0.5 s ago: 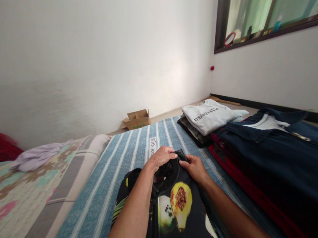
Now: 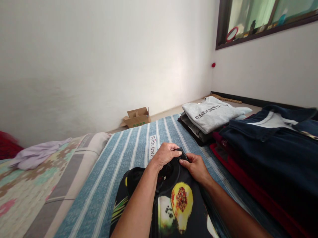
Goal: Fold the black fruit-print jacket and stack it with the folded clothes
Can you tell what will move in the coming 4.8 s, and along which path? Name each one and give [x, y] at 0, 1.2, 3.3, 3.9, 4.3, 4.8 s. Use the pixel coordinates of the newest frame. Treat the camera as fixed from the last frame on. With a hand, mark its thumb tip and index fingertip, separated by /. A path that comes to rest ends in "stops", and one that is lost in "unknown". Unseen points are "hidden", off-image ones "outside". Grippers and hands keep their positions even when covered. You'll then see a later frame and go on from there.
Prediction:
black fruit-print jacket: [166, 202] [167, 202] [169, 221] stops
left hand: [182, 154]/[182, 153] [183, 158]/[185, 158] [185, 169]/[189, 166] [184, 173]/[186, 175] [186, 176]/[187, 179] [184, 177]/[188, 169]
right hand: [179, 162]/[181, 162] [185, 152]/[183, 157] [213, 228]/[216, 236] [191, 173]/[189, 170] stops

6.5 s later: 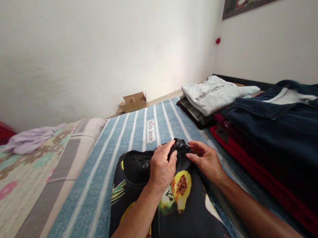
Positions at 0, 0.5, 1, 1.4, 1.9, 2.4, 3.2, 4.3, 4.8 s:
black fruit-print jacket: [166, 197] [167, 197] [167, 197] [167, 197] [167, 197] [167, 197] [172, 207] [166, 204] [166, 204]
left hand: [174, 152]/[176, 142] [169, 148]/[168, 140] [167, 145]/[168, 138] [166, 143]/[168, 137] [165, 141]/[166, 134] [167, 144]/[168, 137] [179, 156]/[179, 157] [180, 156]/[185, 152] [171, 157]/[177, 159]
right hand: [186, 155]/[187, 145] [186, 155]/[186, 147] [185, 153]/[185, 154] [185, 153]/[185, 155] [183, 157]/[186, 159] [183, 157]/[187, 161] [191, 159]/[192, 152] [181, 197]/[173, 180] [193, 171]/[186, 172]

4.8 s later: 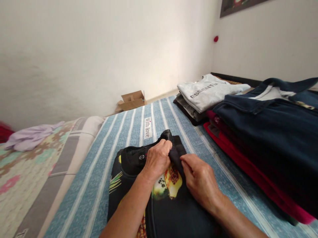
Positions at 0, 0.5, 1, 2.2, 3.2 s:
black fruit-print jacket: [159, 193] [159, 190] [158, 189] stops
left hand: [165, 152]/[170, 153] [162, 154]/[165, 154] [162, 152]/[163, 154] [162, 151]/[162, 153] [173, 150]/[176, 141]
right hand: [184, 164]/[178, 165] [185, 157]/[185, 158] [188, 155]/[187, 160] [193, 161]/[191, 165] [188, 156]/[190, 162]

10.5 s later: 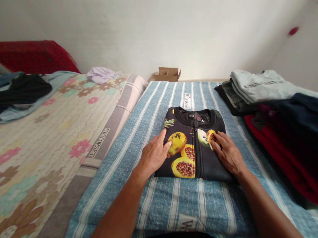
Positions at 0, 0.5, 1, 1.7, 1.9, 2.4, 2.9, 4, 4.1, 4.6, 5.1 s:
left hand: [169, 143]/[165, 131] [165, 141]/[161, 137] [164, 149]/[160, 150] [163, 148]/[159, 151] [165, 152]/[157, 150] [165, 152]/[158, 151] [163, 153]/[158, 152] [164, 122]/[163, 127] [166, 117]/[164, 123] [172, 115]/[168, 115] [173, 109]/[170, 112]
right hand: [212, 142]/[211, 135] [218, 144]/[217, 137] [212, 167]/[211, 154] [206, 168]/[206, 155] [190, 169]/[191, 153] [184, 167]/[188, 149] [183, 166]/[187, 148] [185, 168]/[188, 152] stops

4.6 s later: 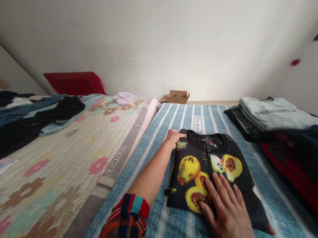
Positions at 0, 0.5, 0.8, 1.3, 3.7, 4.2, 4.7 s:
left hand: [186, 136]/[182, 136] [187, 130]/[184, 133] [189, 131]/[184, 129] [189, 129]/[187, 128] [186, 130]/[184, 132] [182, 128]/[181, 130] [222, 150]/[215, 139]
right hand: [204, 199]/[205, 178] [203, 197]/[205, 176] [202, 195]/[205, 174] [203, 195]/[207, 171] unknown

